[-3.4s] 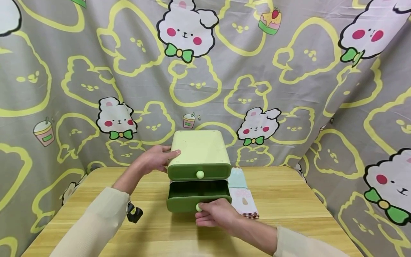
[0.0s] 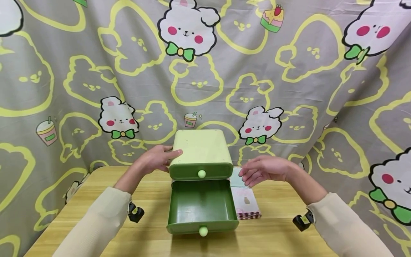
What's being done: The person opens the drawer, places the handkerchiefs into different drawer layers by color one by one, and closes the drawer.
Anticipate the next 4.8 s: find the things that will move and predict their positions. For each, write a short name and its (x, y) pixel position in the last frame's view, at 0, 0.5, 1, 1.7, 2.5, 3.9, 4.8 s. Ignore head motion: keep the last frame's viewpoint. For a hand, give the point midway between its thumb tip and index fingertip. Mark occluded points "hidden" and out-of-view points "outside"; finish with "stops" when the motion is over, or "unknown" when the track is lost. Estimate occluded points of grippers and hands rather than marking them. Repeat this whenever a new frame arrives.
pink handkerchief with checkered edge: (246, 203) (246, 203) (246, 203) (246, 203) (246, 201) (246, 192) (248, 186)
right hand: (243, 174) (251, 179) (254, 188) (253, 193) (249, 198) (251, 187) (253, 177)

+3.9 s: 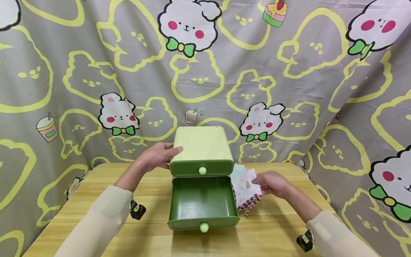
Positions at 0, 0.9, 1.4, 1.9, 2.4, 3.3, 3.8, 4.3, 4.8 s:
pink handkerchief with checkered edge: (247, 190) (249, 184) (241, 185) (222, 187) (207, 190) (198, 194) (209, 198) stops
right hand: (251, 184) (254, 174) (242, 173) (229, 176) (210, 179) (203, 185) (215, 190) (217, 194) (226, 200)

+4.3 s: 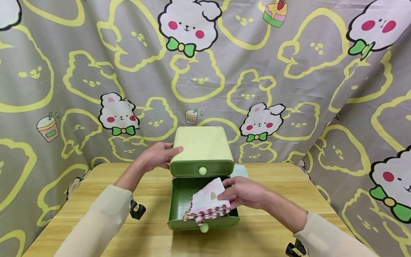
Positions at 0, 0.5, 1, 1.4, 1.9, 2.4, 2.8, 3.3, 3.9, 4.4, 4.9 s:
pink handkerchief with checkered edge: (209, 200) (209, 201) (205, 197) (201, 196) stops
right hand: (217, 194) (226, 200) (220, 196) (214, 194) (218, 198) (214, 194) (213, 194) (217, 191) (212, 192) (202, 220) (205, 246)

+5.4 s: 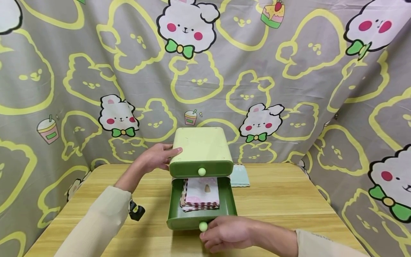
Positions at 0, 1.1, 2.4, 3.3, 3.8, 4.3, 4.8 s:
green middle drawer with round knob: (202, 216) (200, 198) (197, 184) (201, 184) stops
pink handkerchief with checkered edge: (201, 194) (200, 185) hidden hidden hidden hidden hidden
right hand: (201, 241) (201, 208) (200, 188) (201, 198) (201, 204) stops

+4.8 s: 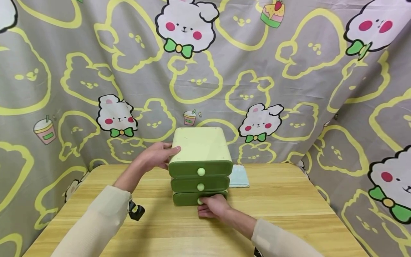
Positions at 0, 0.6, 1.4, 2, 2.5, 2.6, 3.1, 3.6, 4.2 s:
green bottom drawer with round knob: (196, 200) (198, 204) (200, 216) (201, 221) stops
right hand: (198, 204) (198, 211) (199, 234) (199, 246) (198, 244) (198, 244) (201, 251) (208, 236) (232, 197)

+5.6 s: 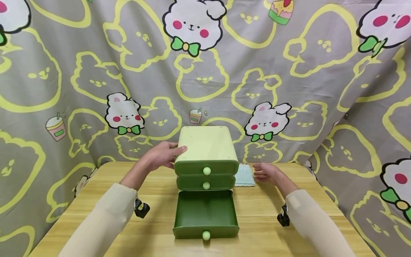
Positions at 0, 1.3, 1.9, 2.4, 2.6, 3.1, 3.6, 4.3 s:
right hand: (256, 168) (254, 172) (249, 171) (247, 171) (248, 172) (251, 177) (251, 173) (256, 169)

